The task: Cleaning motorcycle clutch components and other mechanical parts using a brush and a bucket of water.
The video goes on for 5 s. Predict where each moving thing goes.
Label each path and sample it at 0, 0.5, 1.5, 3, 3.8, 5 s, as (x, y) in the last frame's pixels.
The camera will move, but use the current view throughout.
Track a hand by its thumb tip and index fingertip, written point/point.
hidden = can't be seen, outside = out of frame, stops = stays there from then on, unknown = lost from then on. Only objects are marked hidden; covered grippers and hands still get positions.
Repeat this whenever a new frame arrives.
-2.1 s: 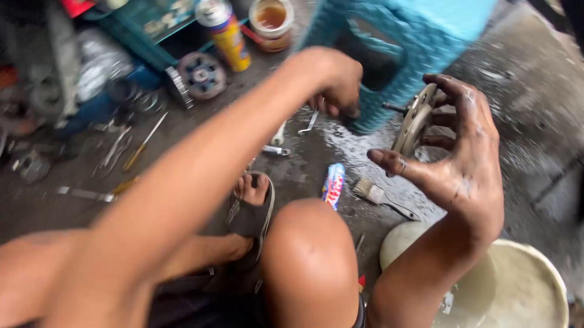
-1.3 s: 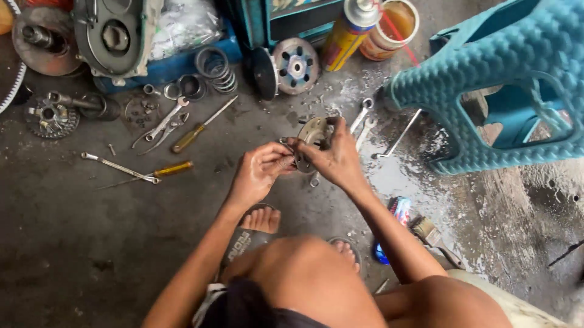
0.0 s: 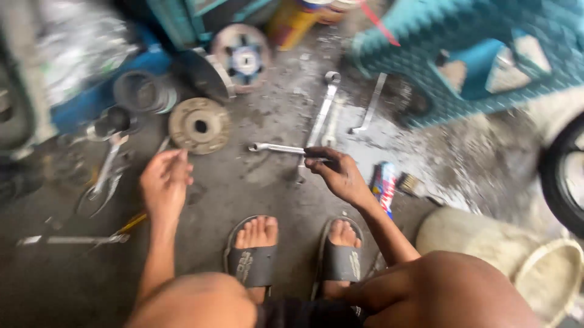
left hand: (182, 156)/(181, 152) (335, 214)/(340, 207) (505, 231)/(502, 229) (218, 4)/outside outside outside
right hand: (308, 162)/(308, 151) (410, 218)/(413, 205) (571, 311)/(560, 289) (549, 205)/(545, 159) outside outside

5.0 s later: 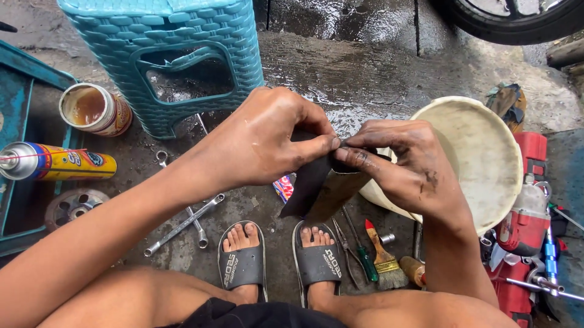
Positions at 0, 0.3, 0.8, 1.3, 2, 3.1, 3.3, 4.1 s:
large sandpaper sheet: (324, 182) (334, 153) (376, 142) (366, 162) outside outside hidden hidden
small piece of sandpaper: hidden hidden hidden (295, 99) (47, 247) (49, 169) (309, 98) hidden
left hand: (332, 139)/(330, 155) (347, 121)/(338, 132) (352, 142)/(342, 138) (318, 83)/(297, 95) (59, 244)/(49, 240) (12, 180)/(38, 156) (303, 109)/(311, 89) (412, 147)/(409, 150)
right hand: (336, 155)/(339, 157) (350, 148)/(355, 148) (348, 151)/(345, 137) (338, 144)/(341, 143) (86, 141)/(101, 171) (119, 178)/(115, 166) (333, 115)/(343, 114) (437, 163)/(435, 156)

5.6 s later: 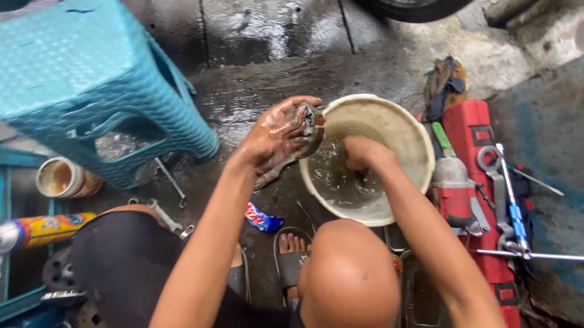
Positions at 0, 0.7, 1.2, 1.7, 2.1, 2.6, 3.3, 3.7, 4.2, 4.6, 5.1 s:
small piece of sandpaper: hidden (300, 135) (245, 184) (250, 195) (246, 199) (243, 199) (242, 189) (249, 190) (265, 186) stops
curved metal clutch shoe: (299, 141) (218, 118) (227, 186) (245, 186) (237, 188) (226, 183) (238, 182) (252, 178) (268, 177) stops
left hand: (308, 111)/(318, 101) (225, 79)/(245, 97) (217, 152)/(233, 163) (229, 165)/(247, 176) (224, 161)/(239, 177) (211, 154)/(231, 172) (225, 157)/(243, 171) (239, 149)/(258, 167) (259, 158)/(270, 170) stops
right hand: (349, 164)/(353, 162) (289, 134)/(300, 125) (229, 179)/(227, 178) (242, 203)/(256, 193) (240, 200)/(253, 199) (238, 197)/(253, 194) (235, 180)/(247, 183) (242, 184)/(253, 186) (258, 179)/(269, 183) (254, 177)/(266, 183) (254, 176)/(265, 183)

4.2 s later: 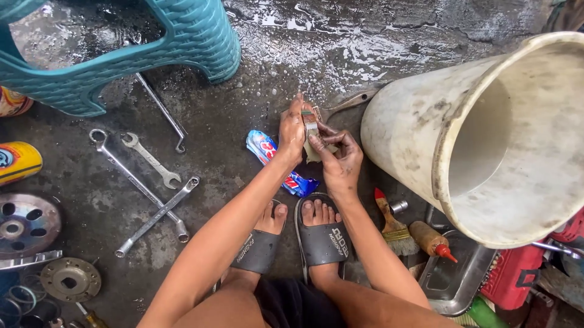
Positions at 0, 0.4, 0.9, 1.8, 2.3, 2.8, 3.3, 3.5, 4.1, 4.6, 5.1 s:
small piece of sandpaper: (317, 149) (314, 146) (313, 146) (311, 135) (316, 136) (309, 127) (310, 130) (312, 121) (324, 134) (306, 119) (309, 120)
curved metal clutch shoe: (309, 126) (305, 127) (305, 126) (300, 126) (296, 122) (297, 121) (291, 119) (297, 123) (296, 122) (292, 121) (292, 121)
left hand: (299, 95)/(313, 116) (293, 94)/(307, 112) (290, 96)/(305, 116) (287, 97)/(303, 113) (291, 95)/(308, 110) (297, 95)/(311, 106) (286, 93)/(299, 103) (295, 94)/(310, 106) (291, 94)/(304, 108) stops
right hand: (308, 136)/(323, 144) (304, 133)/(318, 143) (302, 130)/(315, 142) (306, 116)/(317, 126) (298, 127)/(309, 136) (303, 112)/(320, 123) (299, 117)/(314, 128) (308, 103)/(321, 118) (310, 125)/(319, 124) (299, 108)/(308, 118) (302, 112)/(309, 123)

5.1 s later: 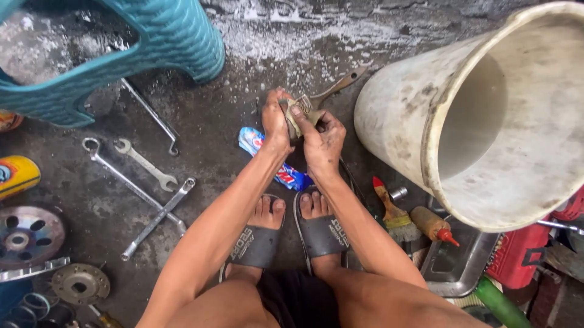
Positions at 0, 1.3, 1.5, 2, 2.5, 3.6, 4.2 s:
small piece of sandpaper: (303, 118) (311, 136) (304, 125) (304, 125) (311, 133) (296, 109) (326, 130)
curved metal clutch shoe: (287, 118) (291, 122) (292, 121) (289, 119) (290, 121) (277, 113) (308, 125)
left hand: (281, 92)/(299, 101) (286, 88)/(303, 100) (282, 91)/(297, 102) (279, 93)/(289, 100) (282, 92)/(292, 100) (259, 69)/(284, 83) (298, 69)/(323, 101)
right hand: (295, 110)/(303, 120) (287, 122)/(303, 133) (292, 116)/(311, 124) (292, 118)/(310, 128) (297, 122)/(314, 133) (323, 114)/(330, 112) (435, 118)/(435, 125)

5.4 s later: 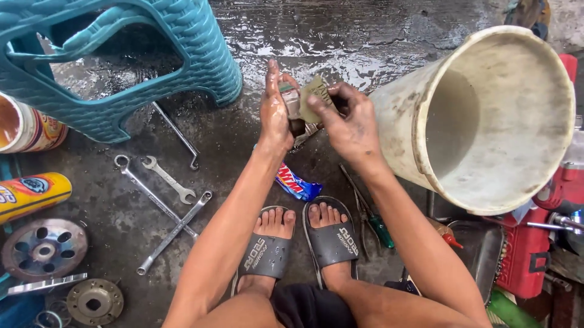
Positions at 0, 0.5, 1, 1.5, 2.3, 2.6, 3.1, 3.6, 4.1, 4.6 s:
small piece of sandpaper: (316, 100) (336, 127) hidden hidden hidden (308, 134) (308, 134) (308, 134) (308, 134) (321, 124)
curved metal clutch shoe: (292, 108) (290, 108) (341, 89) (382, 85) (315, 77) (289, 73) (308, 89) (301, 90) (299, 92) (275, 109)
left hand: (271, 64)/(296, 86) (262, 65)/(286, 87) (329, 13)/(351, 53) (362, 25)/(389, 46) (288, 40)/(298, 56) (265, 17)/(293, 44) (291, 25)/(318, 65) (276, 32)/(302, 64) (284, 47)/(305, 77) (259, 78)/(277, 92)
right hand: (304, 98)/(321, 96) (345, 137)/(338, 129) (444, 109)/(451, 122) (451, 40)/(446, 57) (281, 135)/(303, 61) (448, 100)/(456, 83) (452, 77)/(459, 81) (312, 44)/(318, 60) (294, 106)/(312, 91) (313, 129)/(332, 118)

